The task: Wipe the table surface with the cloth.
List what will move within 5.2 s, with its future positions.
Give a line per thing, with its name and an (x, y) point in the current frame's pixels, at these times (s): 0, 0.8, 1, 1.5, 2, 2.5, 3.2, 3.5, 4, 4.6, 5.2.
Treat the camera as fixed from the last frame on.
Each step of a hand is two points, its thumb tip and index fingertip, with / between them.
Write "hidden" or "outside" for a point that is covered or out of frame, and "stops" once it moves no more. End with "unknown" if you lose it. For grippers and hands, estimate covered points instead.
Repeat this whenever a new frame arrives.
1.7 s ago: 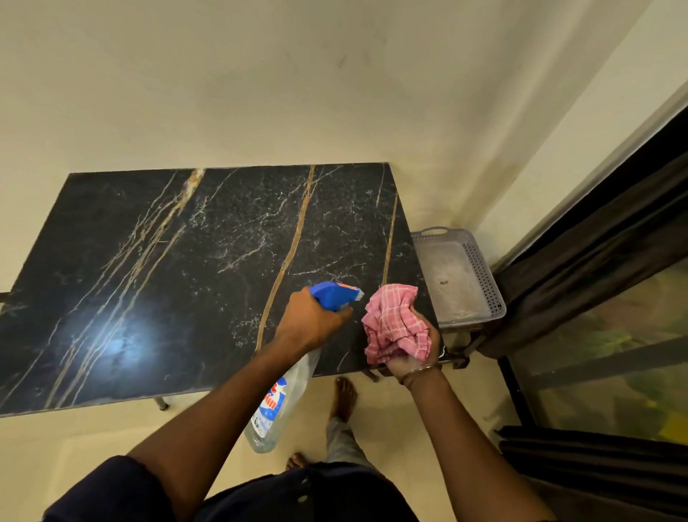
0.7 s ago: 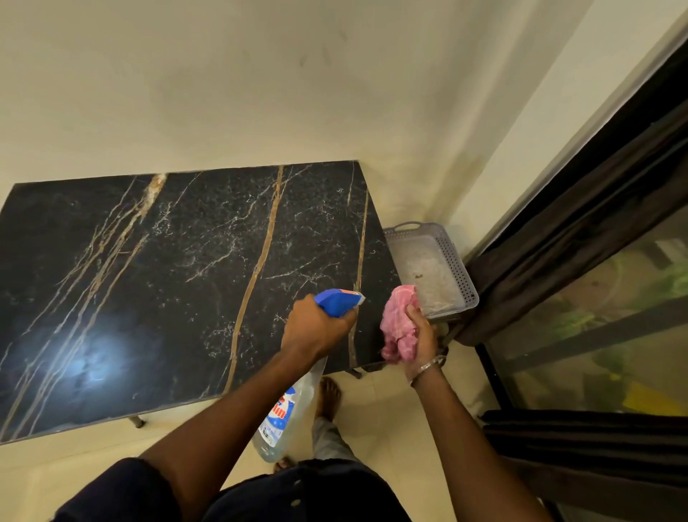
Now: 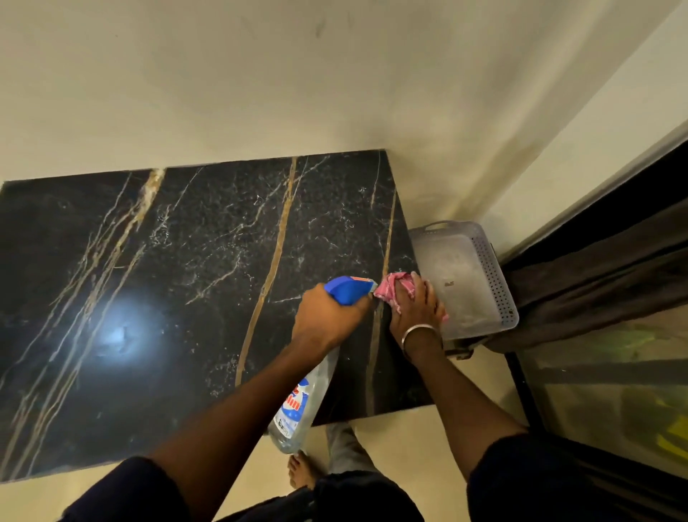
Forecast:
clear spray bottle with blue nozzle: (317, 373) (324, 366) (324, 376) (320, 335) (314, 258) (309, 233) (295, 250) (303, 254) (284, 227) (218, 219) (175, 222)
pink checked cloth: (402, 291) (411, 333) (415, 353) (401, 296) (372, 185) (367, 159) (384, 226) (391, 257) (370, 166) (323, 162) (211, 167)
left hand: (367, 295)/(358, 296) (370, 290)/(360, 291) (370, 299)/(361, 296) (364, 263)/(354, 264) (344, 197)/(337, 197) (332, 173)/(326, 175) (331, 187)/(325, 190) (339, 190)/(331, 191) (313, 169)/(307, 170) (241, 155)/(233, 157) (203, 152)/(189, 153)
right hand: (393, 310)/(398, 281) (408, 367)/(409, 328) (412, 391)/(414, 349) (400, 319)/(398, 286) (374, 203)/(371, 179) (366, 177)/(364, 158) (384, 249)/(386, 223) (391, 281)/(394, 251) (368, 184)/(370, 165) (315, 171)/(325, 156) (205, 190)/(212, 175)

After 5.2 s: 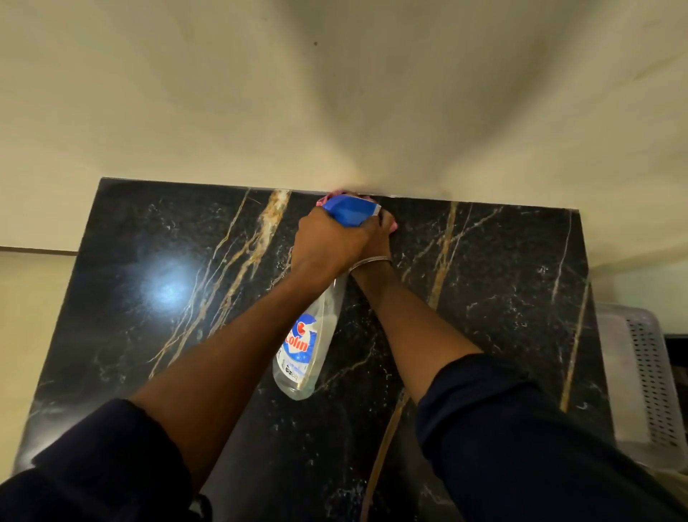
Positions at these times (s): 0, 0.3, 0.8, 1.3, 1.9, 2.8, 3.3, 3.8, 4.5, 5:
clear spray bottle with blue nozzle: (320, 309) (360, 307) (431, 324) (311, 315) (86, 315) (34, 311) (82, 322) (32, 330) outside outside
pink checked cloth: (349, 202) (432, 212) (558, 219) (427, 211) (211, 195) (198, 195) (345, 208) (229, 197) (82, 251) (60, 356)
left hand: (372, 215)/(350, 209) (409, 219)/(391, 212) (475, 237)/(464, 232) (355, 223)/(340, 221) (117, 222)/(109, 224) (54, 213)/(53, 215) (106, 223)/(101, 225) (50, 230)/(48, 233) outside outside
right hand: (337, 234)/(347, 211) (429, 231)/(429, 202) (551, 239)/(559, 214) (411, 227)/(430, 210) (193, 215)/(217, 195) (190, 214)/(201, 185) (326, 222)/(350, 210) (211, 217)/(234, 194) (82, 274)/(84, 244) (65, 386)/(55, 352)

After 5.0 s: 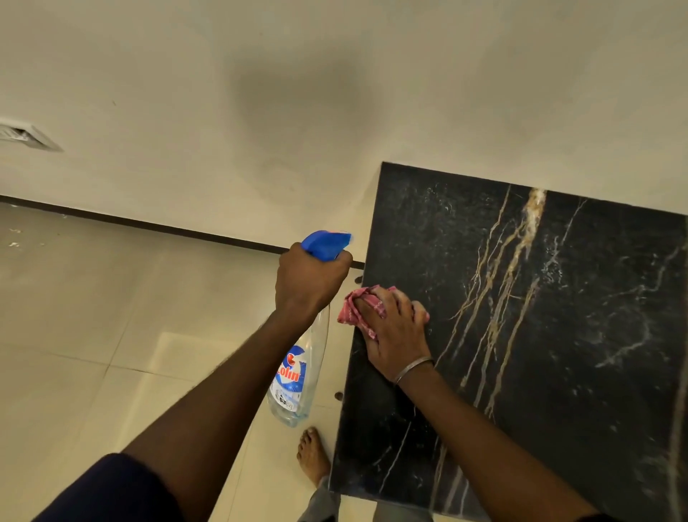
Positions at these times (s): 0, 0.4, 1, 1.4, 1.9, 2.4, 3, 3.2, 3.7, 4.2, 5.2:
clear spray bottle with blue nozzle: (307, 337) (312, 331) (313, 353) (293, 430) (279, 490) (279, 498) (281, 494) (285, 509) outside outside outside
pink checked cloth: (368, 307) (383, 206) (381, 216) (365, 335) (342, 476) (360, 337) (371, 285) (364, 368) (365, 459) (538, 493) (342, 449)
left hand: (340, 252)/(330, 255) (337, 248)/(328, 251) (340, 268)/(330, 268) (331, 335)/(318, 337) (319, 384)/(307, 387) (318, 391)/(306, 395) (322, 392)/(311, 395) (336, 403)/(317, 409) (346, 456)/(333, 458) (432, 494)/(424, 511) (321, 488)/(308, 501)
right hand: (369, 335)/(365, 302) (382, 224)/(382, 200) (380, 235)/(380, 210) (360, 368)/(355, 330) outside/(329, 476) (365, 368)/(360, 333) (370, 306)/(370, 277) (359, 403)/(354, 363) (336, 508)/(335, 456) outside/(536, 484) (322, 487)/(329, 442)

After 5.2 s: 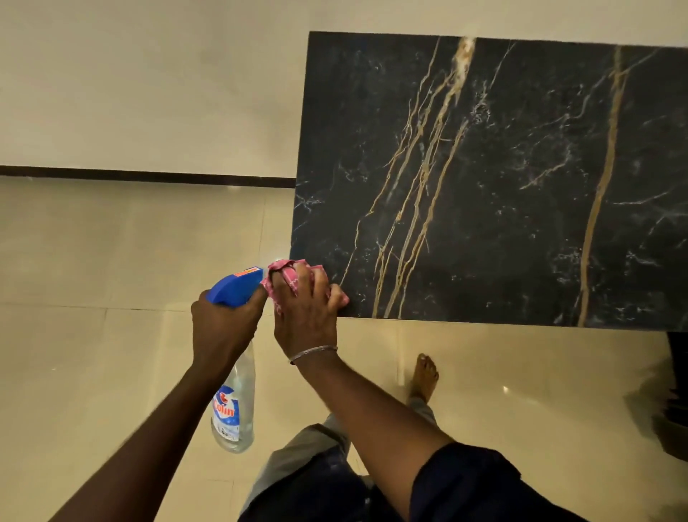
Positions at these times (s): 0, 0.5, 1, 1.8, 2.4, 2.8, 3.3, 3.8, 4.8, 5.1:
clear spray bottle with blue nozzle: (237, 371) (344, 339) (519, 331) (576, 319) (444, 317) (407, 294) (480, 258) (535, 173) (458, 126) (460, 122)
pink checked cloth: (292, 280) (425, 278) (653, 269) outside (451, 248) (429, 240) (675, 209) (524, 129) (574, 114) (472, 123)
left hand: (262, 282)/(252, 293) (372, 264)/(365, 269) (534, 260)/(529, 264) (591, 250)/(590, 251) (463, 234)/(457, 241) (432, 214)/(421, 219) (508, 183)/(493, 188) (556, 92)/(529, 112) (476, 48)/(465, 59) (480, 41)/(469, 53)
right hand: (279, 310)/(280, 274) (423, 306)/(422, 274) (646, 290)/(655, 264) outside (426, 271)/(428, 242) (422, 268)/(418, 237) (657, 224)/(672, 211) (510, 153)/(512, 128) (555, 130)/(568, 111) (469, 146)/(460, 123)

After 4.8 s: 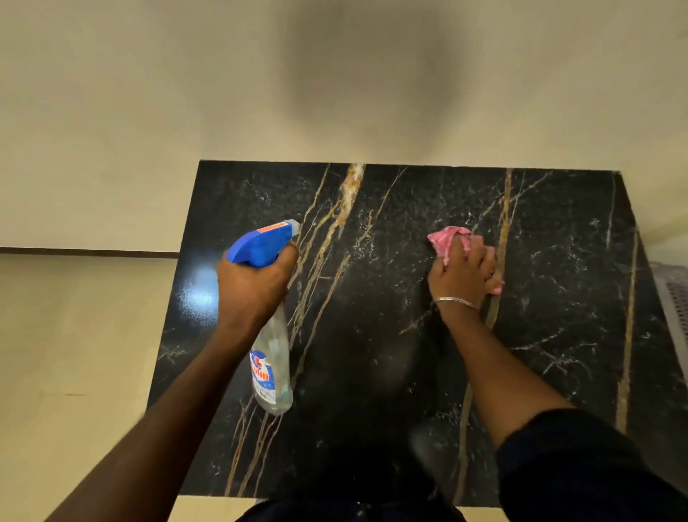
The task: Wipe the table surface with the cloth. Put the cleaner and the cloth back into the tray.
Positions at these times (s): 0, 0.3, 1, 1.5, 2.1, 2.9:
clear spray bottle with blue nozzle: (269, 328) (264, 331) (307, 355) (393, 346) outside outside
pink checked cloth: (458, 249) (351, 261) (423, 299) (484, 299) outside outside
left hand: (288, 245)/(282, 251) (284, 245)/(277, 254) (341, 265)/(334, 268) (452, 252)/(434, 256) outside outside
right hand: (439, 265)/(454, 244) (347, 286)/(341, 259) (422, 297)/(415, 287) (503, 298)/(500, 284) outside outside

